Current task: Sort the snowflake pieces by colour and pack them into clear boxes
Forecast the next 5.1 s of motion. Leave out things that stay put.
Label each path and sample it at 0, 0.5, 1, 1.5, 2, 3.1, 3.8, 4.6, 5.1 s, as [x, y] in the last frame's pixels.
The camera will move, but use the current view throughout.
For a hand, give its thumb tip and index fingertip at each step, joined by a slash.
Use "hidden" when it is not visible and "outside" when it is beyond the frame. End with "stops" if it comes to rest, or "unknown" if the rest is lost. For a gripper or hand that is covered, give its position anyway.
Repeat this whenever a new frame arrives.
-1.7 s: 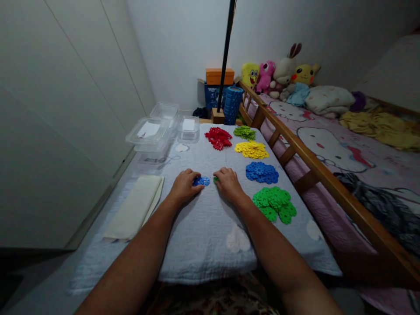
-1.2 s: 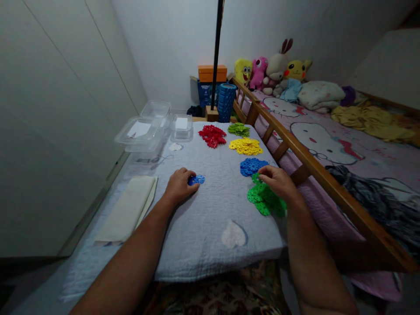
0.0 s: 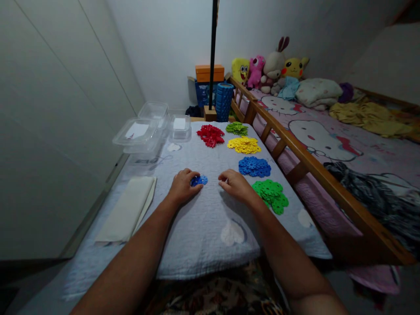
blue snowflake piece: [203, 180] [204, 180] [241, 161] [261, 163] hidden hidden hidden hidden hidden
blue snowflake piece: [196, 181] [194, 181] [193, 181] [193, 182] [193, 181] [194, 183] [262, 162] [267, 170] [267, 170]
left hand: [201, 185]/[200, 177] [198, 185]/[197, 179] [198, 185]/[197, 178] [198, 186]/[196, 178] [198, 185]/[195, 178] [187, 174]/[191, 169] [190, 175]/[192, 170] stops
right hand: [221, 183]/[218, 181] [204, 182]/[204, 178] [243, 162]/[244, 161] [262, 163]/[264, 162] [232, 167]/[229, 167] [194, 188]/[191, 177] [260, 164]/[259, 158] [263, 174]/[269, 170] [264, 173]/[268, 170]

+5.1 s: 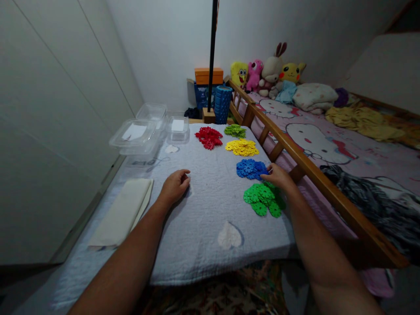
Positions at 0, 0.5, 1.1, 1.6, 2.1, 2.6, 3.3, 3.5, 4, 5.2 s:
clear plastic box: [134, 139] [134, 139] [134, 139] [134, 139] [134, 139] [134, 139] [134, 139] [134, 139] [134, 137] [202, 177]
clear lid with white label: [134, 132] [134, 132] [134, 132] [134, 132] [134, 132] [134, 132] [134, 132] [134, 132] [134, 131] [202, 173]
blue snowflake piece: [264, 172] [259, 165] [261, 165] hidden hidden hidden hidden hidden hidden hidden
left hand: [189, 179]/[190, 174] [189, 179]/[190, 174] [189, 179]/[191, 174] [189, 180]/[191, 174] [188, 179]/[191, 174] [185, 172]/[185, 167] [133, 145]/[136, 154] [135, 144]/[137, 152] [137, 144]/[136, 150] [201, 195]/[202, 206]
right hand: [261, 176]/[266, 172] [257, 166]/[257, 162] [259, 168]/[256, 164] [252, 163]/[251, 159] [205, 184]/[204, 180] [206, 182]/[204, 180] [206, 182]/[205, 179] [206, 181]/[205, 180] [206, 181]/[205, 180] [216, 168]/[223, 158]

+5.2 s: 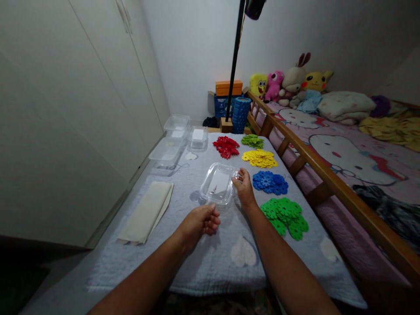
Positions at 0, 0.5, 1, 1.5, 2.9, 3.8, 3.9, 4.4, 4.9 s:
clear plastic box: [219, 186] [219, 187] [220, 186] [219, 188] [221, 191] [212, 198] [213, 198] [212, 198] [210, 199]
clear lid with white label: [219, 182] [220, 181] [218, 177] [191, 176] stops
pile of green snowflake pieces: [285, 217] [285, 217] [285, 217] [285, 217] [285, 217] [274, 214] [272, 215] [258, 213] [238, 208]
left hand: [217, 204]/[216, 216] [218, 207]/[215, 187] [217, 199]/[215, 186] [174, 183]/[182, 181] [214, 196]/[206, 186] [198, 200]/[196, 192] [199, 201]/[197, 193] [197, 201]/[195, 195] [195, 203]/[193, 196]
right hand: [232, 178]/[239, 169] [232, 179]/[238, 169] [239, 175]/[239, 170] [232, 181]/[235, 172] [239, 181]/[237, 174] [268, 209]/[275, 199] [265, 209]/[272, 199] [251, 210]/[258, 200] [231, 206]/[237, 193]

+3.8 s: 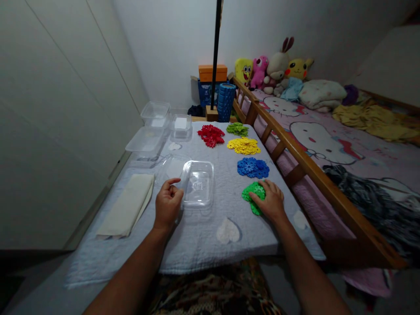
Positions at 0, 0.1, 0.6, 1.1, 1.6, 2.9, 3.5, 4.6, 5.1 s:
clear plastic box: [198, 186] [199, 186] [197, 186] [195, 187] [193, 186] [195, 176] [195, 182] [195, 179] [195, 183]
pile of green snowflake pieces: [257, 196] [254, 197] [242, 196] [224, 194] [217, 184] stops
left hand: [183, 189]/[181, 182] [184, 189]/[182, 182] [182, 190]/[180, 184] [179, 192]/[178, 186] [177, 192]/[176, 186] [180, 180]/[180, 171] [178, 187]/[177, 178] stops
right hand: [252, 192]/[258, 183] [249, 192]/[255, 183] [236, 194]/[242, 184] [217, 192]/[222, 179] [213, 182]/[215, 168] [216, 196]/[217, 176] [220, 190]/[222, 187] [199, 187]/[196, 190] [228, 184]/[227, 184]

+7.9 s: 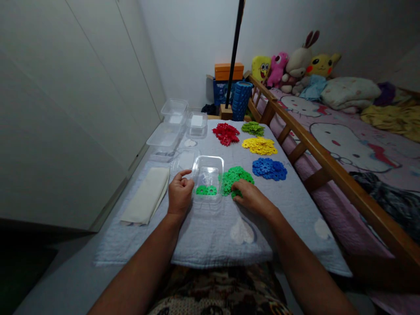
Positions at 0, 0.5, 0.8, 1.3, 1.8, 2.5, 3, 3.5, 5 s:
left hand: [194, 181]/[192, 173] [192, 179]/[190, 173] [192, 179]/[190, 173] [190, 177]/[187, 171] [191, 176]/[189, 171] [191, 175]/[189, 171] [190, 176]/[189, 171] [189, 175]/[186, 169] [195, 166]/[192, 161]
right hand: [236, 198]/[231, 193] [220, 191]/[221, 175] [217, 192]/[217, 176] [220, 191]/[221, 174] [228, 187]/[225, 181] [211, 176]/[207, 177] [232, 169]/[227, 169] [235, 183]/[231, 178] [237, 170]/[234, 168]

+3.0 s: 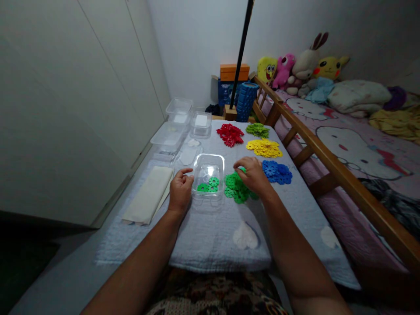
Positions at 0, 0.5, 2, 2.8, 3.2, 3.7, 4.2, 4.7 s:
green snowflake piece: hidden hidden hidden [238, 179] [232, 173] [215, 182] stops
left hand: [194, 176]/[192, 172] [192, 176]/[189, 169] [198, 167]/[195, 162] stops
right hand: [235, 171]/[231, 171] [238, 185]/[235, 180] [240, 172]/[237, 170] [238, 180]/[239, 179] [233, 171]/[237, 172] [216, 178]/[212, 180] [231, 170]/[227, 169] [241, 182]/[241, 176]

